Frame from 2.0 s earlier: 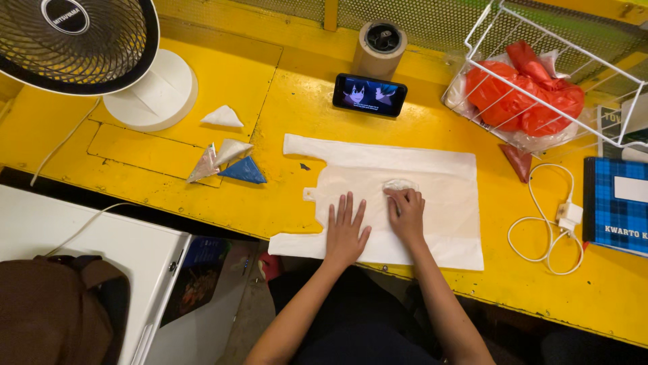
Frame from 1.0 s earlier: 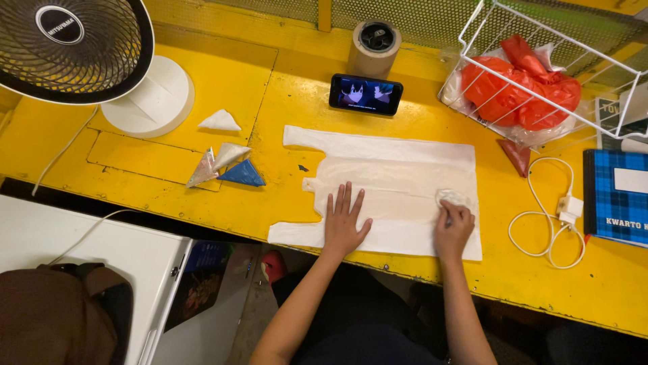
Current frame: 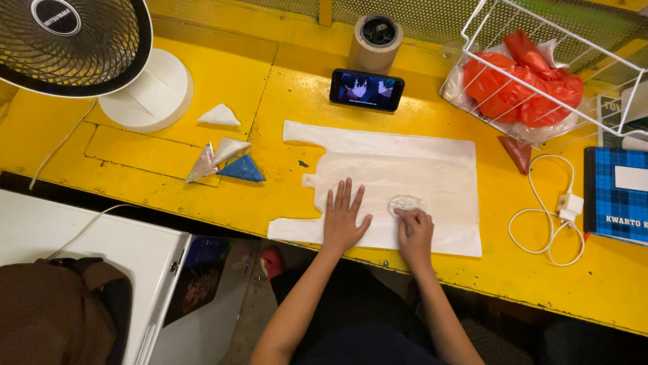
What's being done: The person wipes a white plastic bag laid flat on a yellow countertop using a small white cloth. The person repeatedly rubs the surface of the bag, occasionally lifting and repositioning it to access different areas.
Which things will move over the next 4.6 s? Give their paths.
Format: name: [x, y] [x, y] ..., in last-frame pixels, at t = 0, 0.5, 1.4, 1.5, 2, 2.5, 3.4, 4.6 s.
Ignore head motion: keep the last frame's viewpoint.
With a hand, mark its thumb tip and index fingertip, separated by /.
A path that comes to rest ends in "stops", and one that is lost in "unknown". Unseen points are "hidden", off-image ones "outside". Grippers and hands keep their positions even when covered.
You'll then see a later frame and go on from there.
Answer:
white plastic bag: [390, 192] [407, 193] [406, 193] [406, 193] [398, 181] [404, 178] stops
small white cloth: [406, 206] [460, 207] [437, 216] [459, 217] [473, 216] [393, 225] hidden hidden
left hand: [370, 216]/[361, 185] [361, 236]/[362, 211] [365, 236]/[348, 200] [365, 236]/[348, 200] [368, 229]/[345, 197] [356, 230]/[354, 227] [338, 229]/[341, 200] [329, 229]/[337, 198]
right hand: [402, 220]/[396, 212] [459, 219]/[457, 211] [433, 230]/[429, 219] [455, 230]/[451, 220] [465, 230]/[466, 219] [393, 240]/[388, 230] [358, 233]/[356, 227] [462, 221]/[469, 211]

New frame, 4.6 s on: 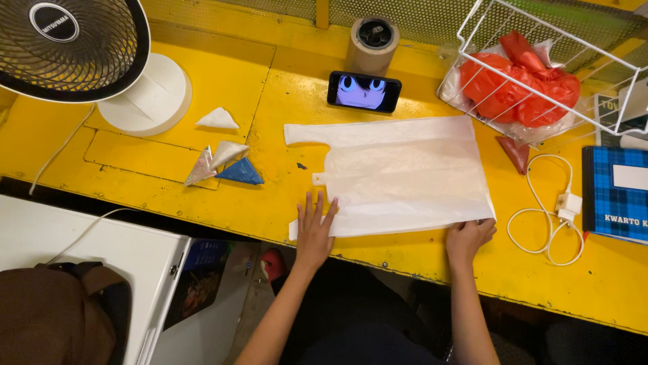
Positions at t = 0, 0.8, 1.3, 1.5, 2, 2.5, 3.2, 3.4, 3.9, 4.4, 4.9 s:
white plastic bag: [397, 177] [367, 171] [368, 168] [369, 167] [370, 166] [405, 167] [395, 172] [396, 172] [396, 168] [381, 168] [368, 163]
left hand: [328, 232]/[335, 200] [365, 243]/[360, 224] [357, 232]/[344, 215] [356, 232]/[343, 212] [365, 234]/[349, 216] [351, 249]/[331, 228] [335, 250]/[315, 231] [336, 249]/[315, 231] [331, 247]/[312, 230] [312, 245]/[291, 230] [372, 246]/[356, 216]
right hand: [461, 222]/[468, 211] [372, 234]/[369, 224] [392, 228]/[390, 220] [420, 220]/[420, 215] [422, 218]/[421, 209] [394, 230]/[392, 220] [342, 246]/[336, 229] [355, 239]/[349, 226] [397, 229]/[397, 225] [453, 215]/[452, 213] [400, 222]/[395, 204]

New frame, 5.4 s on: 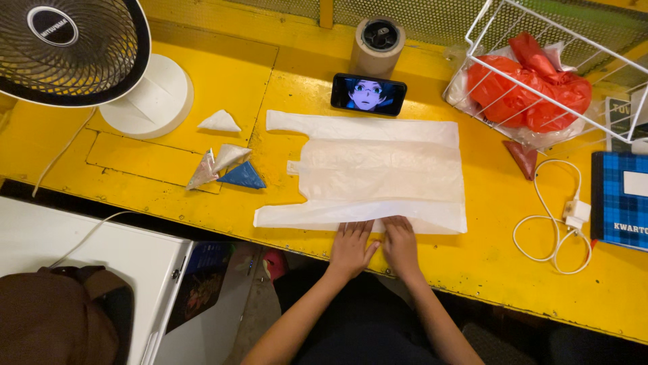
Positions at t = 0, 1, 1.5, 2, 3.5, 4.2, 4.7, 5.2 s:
white plastic bag: [375, 173] [380, 169] [381, 173] [380, 180] [370, 193] stops
small white cloth: hidden hidden hidden [423, 240] [364, 214] [388, 199] [405, 202] [459, 214]
left hand: [378, 242]/[371, 215] [368, 233]/[354, 213] [370, 235]/[355, 213] [366, 221]/[370, 207] [360, 243]/[346, 205] [350, 221]/[347, 198] [348, 211]/[340, 182] [346, 212]/[339, 183]
right hand: [388, 231]/[383, 216] [374, 234]/[368, 220] [444, 230]/[444, 228] [441, 243]/[427, 229] [363, 241]/[356, 219] [390, 234]/[383, 204] [401, 228]/[396, 204] [447, 236]/[446, 213]

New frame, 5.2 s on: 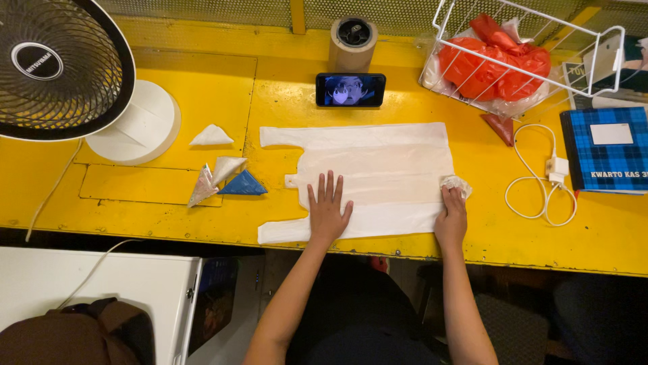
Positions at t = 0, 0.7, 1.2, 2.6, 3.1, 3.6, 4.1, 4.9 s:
white plastic bag: [371, 181] [370, 182] [370, 182] [370, 182] [370, 182] [384, 214] [383, 221] [383, 221]
small white cloth: [456, 187] [355, 185] [398, 176] [364, 187] [435, 184] [413, 191] [386, 198] [443, 187]
right hand: [448, 209]/[444, 188] [358, 204]/[347, 189] [399, 197]/[391, 179] [372, 211]/[360, 192] [430, 202]/[426, 185] [419, 219]/[414, 197] [391, 221]/[382, 203] [442, 213]/[439, 192]

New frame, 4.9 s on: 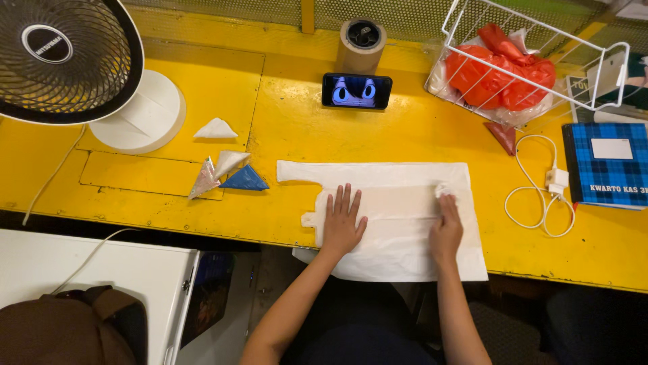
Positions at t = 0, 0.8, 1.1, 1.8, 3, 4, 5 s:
small white cloth: [444, 192] [432, 186] [467, 190] [379, 178] [374, 193] [431, 189] [461, 200]
right hand: [443, 218]/[441, 196] [430, 209]/[425, 190] [461, 209]/[459, 192] [384, 201]/[374, 183] [388, 217]/[375, 199] [441, 217]/[432, 198] [458, 226]/[455, 205]

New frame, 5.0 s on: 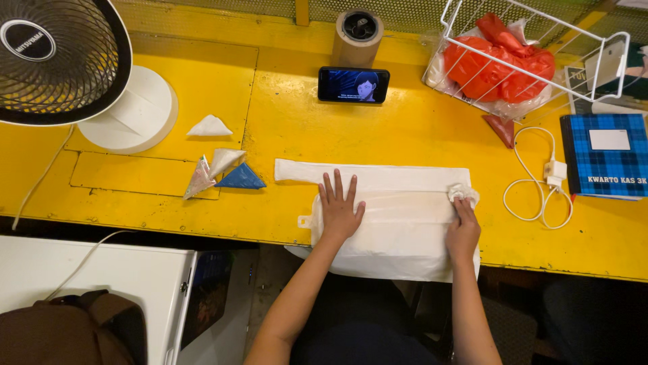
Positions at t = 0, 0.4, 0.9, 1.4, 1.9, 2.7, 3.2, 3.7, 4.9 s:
white plastic bag: [385, 221] [385, 221] [385, 221] [385, 221] [385, 221] [385, 221] [385, 221] [385, 221] [369, 216]
small white cloth: [462, 195] [427, 188] [388, 191] [447, 187] [464, 187] [403, 171] [449, 169] [464, 183] [395, 215]
right hand: [459, 221]/[456, 200] [433, 221]/[430, 196] [394, 214]/[385, 196] [446, 213]/[442, 193] [464, 207]/[461, 192] [404, 192]/[396, 174] [445, 190]/[442, 172] [459, 203]/[458, 185] [411, 225]/[402, 208]

